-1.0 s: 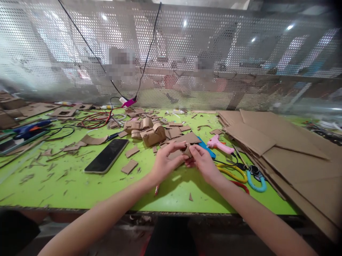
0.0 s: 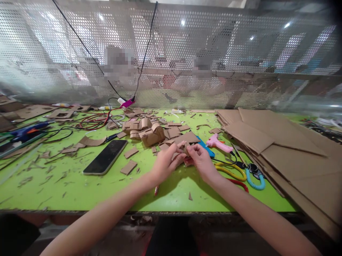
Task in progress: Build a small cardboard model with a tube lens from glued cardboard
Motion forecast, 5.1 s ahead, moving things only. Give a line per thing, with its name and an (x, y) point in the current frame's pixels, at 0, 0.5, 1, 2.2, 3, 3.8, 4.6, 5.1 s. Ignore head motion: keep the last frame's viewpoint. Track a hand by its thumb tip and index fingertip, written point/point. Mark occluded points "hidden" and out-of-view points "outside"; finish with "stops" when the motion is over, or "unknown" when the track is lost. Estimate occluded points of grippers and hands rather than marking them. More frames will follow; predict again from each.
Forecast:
small cardboard tube: (184, 149) (185, 150) (184, 150) (184, 151) (187, 150) (196, 163) (189, 154) (187, 155)
left hand: (184, 154)/(180, 157) (183, 150)/(177, 154) (182, 151)/(176, 154) (182, 152)/(180, 153) (172, 142)/(177, 143) (174, 144)/(176, 147) (181, 157)/(181, 154) (182, 156)/(181, 157)
right hand: (187, 146)/(190, 151) (186, 146)/(188, 150) (183, 153)/(185, 150) (181, 155)/(189, 155) (183, 152)/(191, 154) (190, 173)/(195, 159) (188, 158)/(188, 155) (187, 159)/(185, 159)

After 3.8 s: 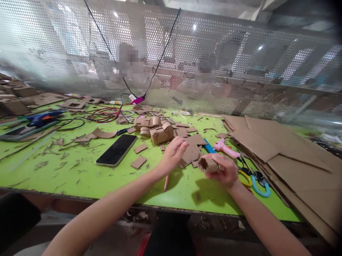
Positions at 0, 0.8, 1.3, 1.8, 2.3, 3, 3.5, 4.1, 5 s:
small cardboard tube: (208, 164) (201, 155) (199, 156) (198, 154) (198, 154) (196, 153) (192, 154) (190, 156) (185, 150)
left hand: (188, 144)/(188, 147) (196, 158)/(195, 154) (195, 156)/(193, 157) (196, 155)/(191, 157) (196, 157)/(194, 158) (192, 153)/(190, 152) (190, 155)/(189, 149) (192, 156)/(188, 157) (185, 139)/(181, 154)
right hand: (203, 174)/(206, 160) (199, 159)/(198, 156) (198, 160)/(195, 160) (195, 159)/(196, 160) (199, 157)/(194, 155) (198, 153)/(196, 152) (195, 156)/(195, 156) (192, 160)/(190, 158) (199, 155)/(198, 159)

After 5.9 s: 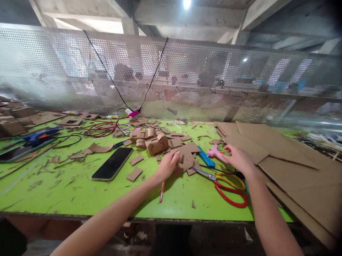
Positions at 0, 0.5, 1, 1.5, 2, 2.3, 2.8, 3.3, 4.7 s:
small cardboard tube: (180, 158) (176, 154) (161, 141) (155, 141) (157, 140) (156, 139) (157, 137) (158, 137) (167, 149)
scissors with red and yellow handles: (221, 183) (216, 179) (219, 174) (177, 147) (176, 149) (176, 150) (178, 152) (180, 154) (189, 155)
left hand: (179, 151)/(178, 159) (178, 152)/(174, 154) (162, 134)/(160, 144) (150, 137)/(154, 146) (154, 135)/(158, 146) (154, 136)/(158, 146) (156, 135)/(158, 146) (160, 137)/(162, 146) (168, 140)/(166, 153)
right hand: (218, 152)/(223, 152) (223, 186)/(221, 178) (223, 181)/(224, 173) (178, 155)/(187, 148) (178, 157)/(187, 149) (177, 158)/(187, 152) (180, 157)/(186, 157) (179, 161)/(188, 156) (185, 158)/(188, 157)

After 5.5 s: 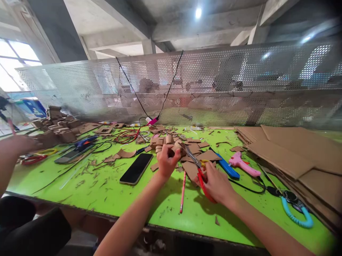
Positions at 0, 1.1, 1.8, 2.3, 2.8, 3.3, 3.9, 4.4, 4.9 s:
small cardboard tube: (176, 149) (178, 150) (180, 153) stops
scissors with red and yellow handles: (200, 168) (201, 169) (204, 166) (206, 168) (206, 168) (206, 170) stops
left hand: (177, 148)/(174, 149) (181, 151)/(177, 151) (186, 155)/(180, 152) (185, 155)/(180, 152) (187, 158)/(182, 153) (187, 159)/(181, 155) (186, 159)/(181, 153) (186, 160)/(183, 153) (187, 162)/(184, 155)
right hand: (197, 175)/(202, 172) (199, 173)/(206, 175) (199, 173)/(207, 172) (203, 172)/(211, 175) (203, 174)/(211, 174) (204, 173)/(213, 179) (203, 180)/(209, 178) (203, 178)/(212, 177) (204, 177)/(215, 179)

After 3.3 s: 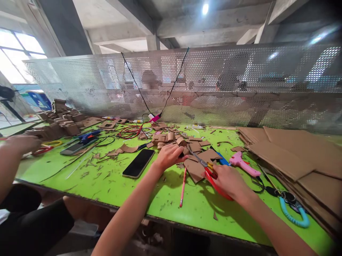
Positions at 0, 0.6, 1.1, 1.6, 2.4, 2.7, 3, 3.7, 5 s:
small cardboard tube: (184, 151) (184, 151) (183, 151) (184, 152) (186, 146) (188, 148) (189, 147) stops
scissors with red and yellow handles: (207, 168) (207, 168) (207, 167) (209, 168) (207, 163) (208, 161) (209, 161) stops
left hand: (189, 156)/(183, 152) (188, 156)/(184, 150) (188, 157)/(185, 150) (189, 159)/(186, 152) (187, 150)/(188, 141) (191, 151)/(188, 145) (191, 151)/(189, 146) (187, 150)/(188, 142) (190, 152)/(191, 143)
right hand: (205, 171)/(213, 177) (204, 178)/(210, 176) (203, 175)/(212, 174) (204, 174)/(215, 177) (203, 170)/(211, 169) (203, 167)/(213, 167) (205, 168)/(216, 166) (208, 168)/(215, 170) (209, 166)/(216, 169)

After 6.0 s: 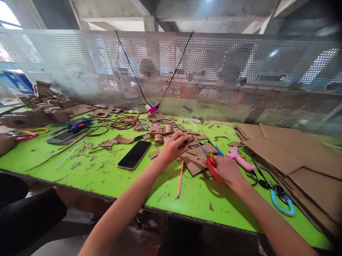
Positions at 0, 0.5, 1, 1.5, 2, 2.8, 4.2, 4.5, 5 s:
small cardboard tube: (188, 140) (189, 138) (188, 137) (188, 139) (185, 141) (188, 144) (202, 160) stops
scissors with red and yellow handles: (208, 156) (208, 155) (209, 156) (209, 156) (210, 156) (216, 159) (211, 185) stops
left hand: (188, 144)/(191, 138) (187, 142)/(193, 137) (187, 144)/(193, 138) (188, 143)/(191, 140) (187, 145)/(185, 143) (190, 147)/(190, 140) (200, 163)/(206, 154) (203, 164)/(205, 152) (203, 163)/(207, 156)
right hand: (206, 160)/(214, 166) (206, 160)/(213, 164) (206, 161)/(215, 163) (207, 159)/(214, 166) (206, 160)/(212, 162) (216, 163)/(222, 162) (206, 164)/(201, 154) (204, 166)/(201, 153) (202, 167)/(200, 153)

